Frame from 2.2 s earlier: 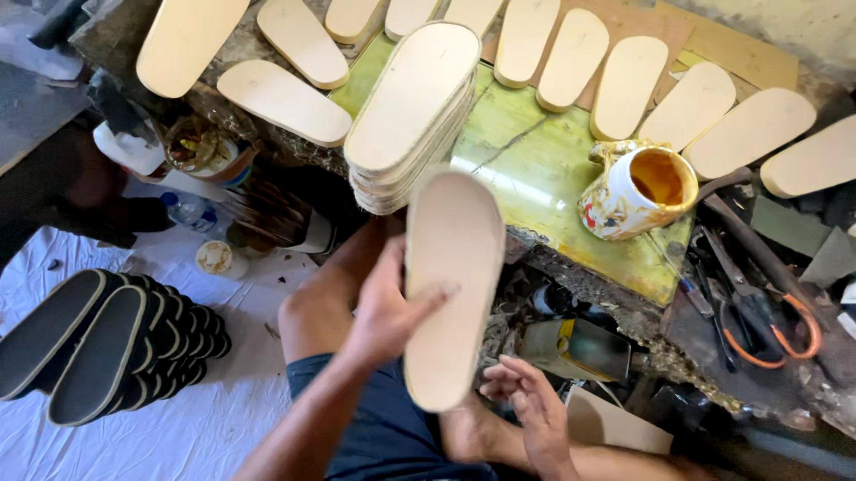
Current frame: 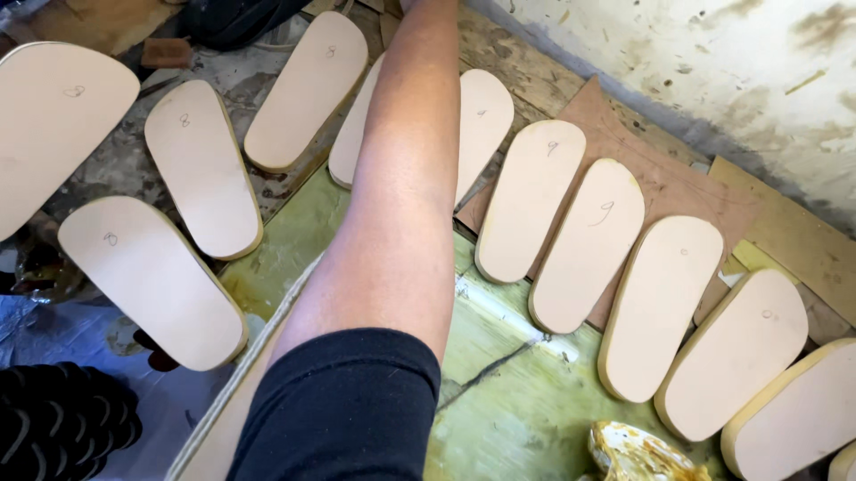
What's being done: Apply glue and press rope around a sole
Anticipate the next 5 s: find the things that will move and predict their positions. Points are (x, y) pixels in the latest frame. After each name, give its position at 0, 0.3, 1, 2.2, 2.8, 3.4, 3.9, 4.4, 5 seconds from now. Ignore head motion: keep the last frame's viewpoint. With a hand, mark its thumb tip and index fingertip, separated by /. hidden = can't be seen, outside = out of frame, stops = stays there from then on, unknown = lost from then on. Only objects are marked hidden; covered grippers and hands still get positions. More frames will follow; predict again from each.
plain beige foam sole: hidden hidden (426, 114) outside outside stops

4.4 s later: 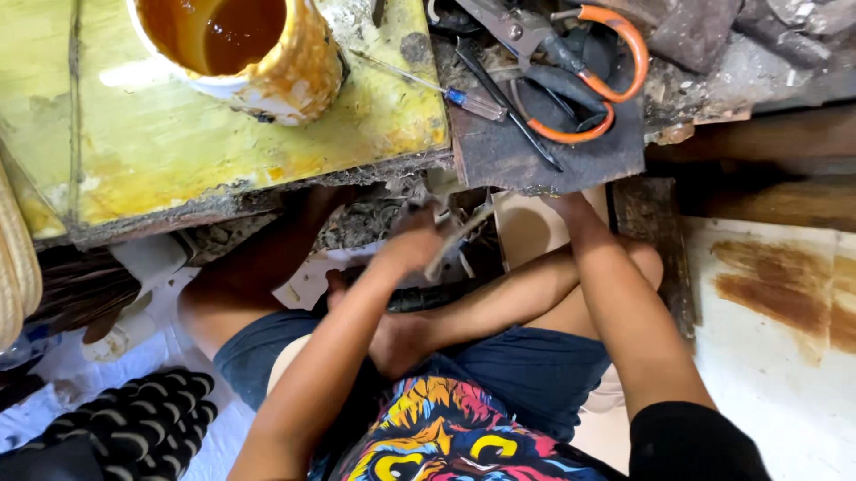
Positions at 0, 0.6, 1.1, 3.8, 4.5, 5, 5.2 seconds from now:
braided jute rope: (457, 238) (530, 219) (605, 250) (395, 308) (371, 371) (322, 394) (310, 380)
left hand: (456, 222)/(437, 210) (476, 210)/(473, 189) (490, 239)/(495, 225) (56, 353)/(106, 380) (106, 320)/(105, 325) outside (85, 376)/(86, 363)
right hand: (536, 198)/(528, 176) (567, 221)/(558, 194) (593, 299)/(580, 277) (832, 325)/(845, 297) (437, 280)/(429, 258) (423, 275)/(417, 280) (395, 268)/(407, 258)

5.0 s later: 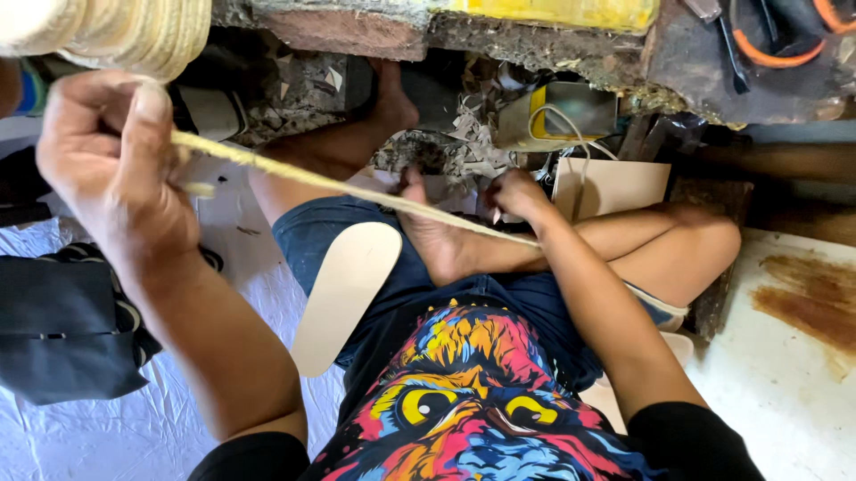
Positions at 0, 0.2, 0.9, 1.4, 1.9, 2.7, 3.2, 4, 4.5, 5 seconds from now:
braided jute rope: (461, 223) (454, 206) (549, 217) (642, 285) (512, 210) (561, 248) (542, 226) (568, 225) (578, 236) (581, 237)
small screwdriver with blue and clear handle: outside outside outside outside outside outside outside (716, 8) (609, 99) (607, 112)
left hand: (150, 89)/(139, 97) (254, 116)/(254, 107) (386, 193)/(399, 189) (489, 232)/(507, 232) (461, 202)/(466, 195) (474, 160)/(462, 105) (389, 98)/(379, 99) (490, 78)/(485, 71) (514, 105)/(511, 93) (512, 111)/(507, 99)
right hand: (492, 200)/(483, 204) (482, 176)/(486, 176) (647, 239)/(644, 227) (767, 300)/(779, 299) (532, 209)/(524, 210) (666, 22)/(676, 8) outside (738, 16)/(744, 6) (621, 105)/(620, 99) (613, 115)/(614, 111)

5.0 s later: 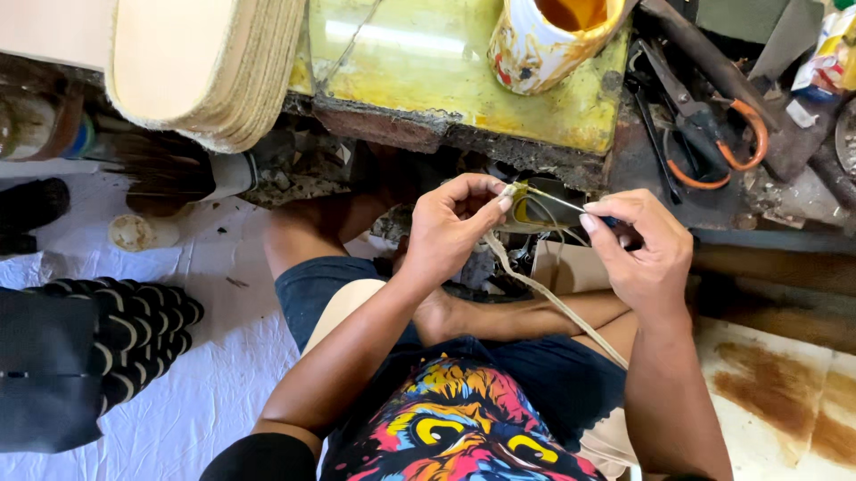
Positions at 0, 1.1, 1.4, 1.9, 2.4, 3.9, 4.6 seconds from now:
plain beige foam sole: (341, 313) (341, 313) (341, 313) (341, 313) (341, 313) (337, 279) (334, 296)
braided jute rope: (562, 307) (502, 268) (504, 293) (513, 325) (504, 340) (471, 332) (450, 316)
small screwdriver with blue and clear handle: (582, 210) (608, 108) (608, 108) (608, 108) (608, 108) hidden hidden
left hand: (509, 202)/(505, 192) (473, 198)/(464, 190) (478, 203)/(469, 196) (461, 204)/(454, 200) (449, 231)/(448, 221) (389, 290)/(365, 245) (397, 259)/(412, 252)
right hand: (586, 213)/(587, 210) (497, 228)/(481, 210) (495, 251)/(488, 271) (473, 250)/(467, 276) (455, 252)/(450, 268) (440, 255)/(436, 252) (441, 230)/(435, 228)

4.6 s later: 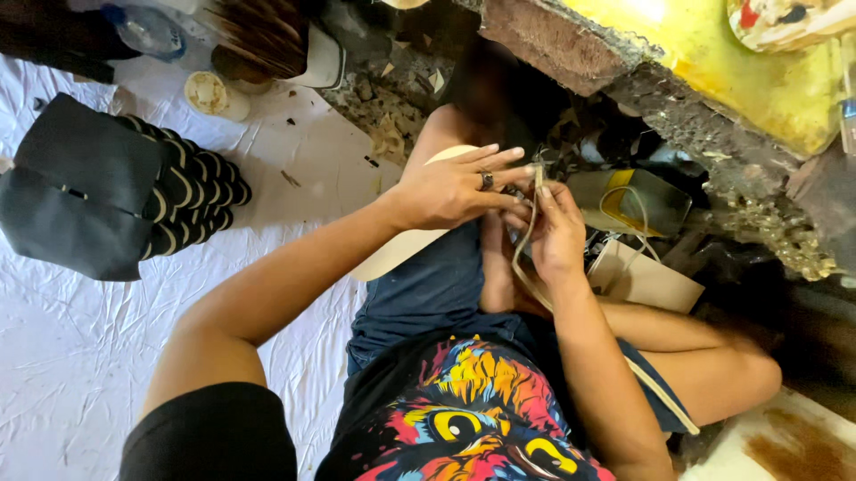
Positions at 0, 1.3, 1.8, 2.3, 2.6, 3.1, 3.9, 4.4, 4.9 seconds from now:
plain beige foam sole: (417, 220) (417, 248) (414, 244) (415, 244) (414, 246) (405, 224) (409, 202) (398, 206) (396, 205)
braided jute rope: (527, 283) (513, 182) (473, 205) (461, 193) (470, 185) (476, 203) (579, 293) (468, 209) (466, 205)
left hand: (498, 205)/(516, 202) (445, 215)/(457, 196) (437, 201)/(454, 186) (438, 202)/(450, 190) (437, 206)/(444, 153) (442, 201)/(365, 114) (439, 223)/(459, 186) (439, 221)/(459, 196) (441, 217)/(459, 194)
right hand: (545, 190)/(538, 186) (503, 185)/(504, 179) (454, 207)/(458, 200) (443, 202)/(452, 203) (460, 186)/(454, 196) (454, 210)/(456, 198) (557, 196)/(550, 189) (474, 207)/(473, 197) (474, 202)/(474, 195)

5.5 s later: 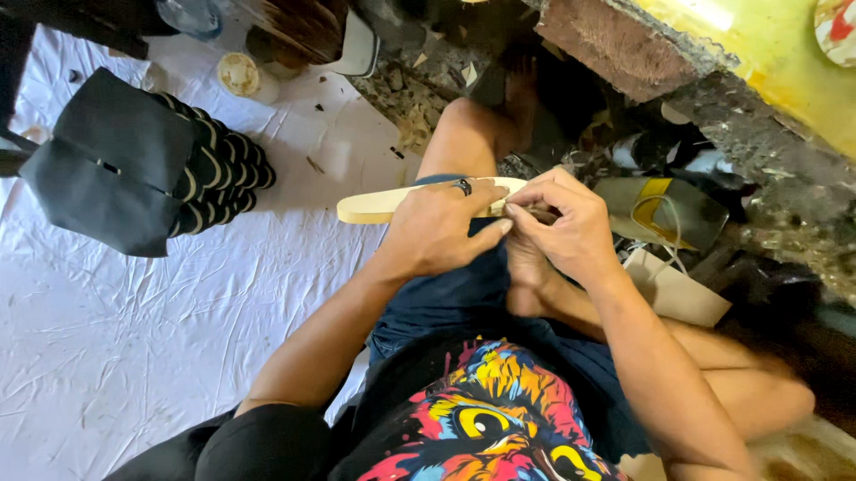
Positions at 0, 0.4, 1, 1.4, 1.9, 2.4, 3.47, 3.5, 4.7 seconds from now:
plain beige foam sole: (431, 200) (436, 199) (435, 198) (435, 198) (436, 198) (440, 205) (526, 270) (527, 271) (561, 284)
braided jute rope: (503, 208) (535, 215) (533, 211) (530, 211) (599, 291) (538, 227) (702, 311) (705, 322) (757, 330)
left hand: (505, 226)/(504, 194) (492, 204)/(488, 197) (489, 204)/(484, 197) (488, 204)/(482, 198) (490, 204)/(482, 200) (482, 213)/(491, 199) (563, 300)/(547, 216) (564, 301)/(548, 217) (573, 342)/(602, 244)
right hand: (506, 206)/(510, 202) (547, 219)/(551, 210) (545, 216)/(551, 205) (540, 212)/(545, 202) (519, 209)/(527, 186) (508, 227)/(518, 201) (606, 300)/(618, 288) (599, 313)/(613, 301) (652, 310)/(652, 296)

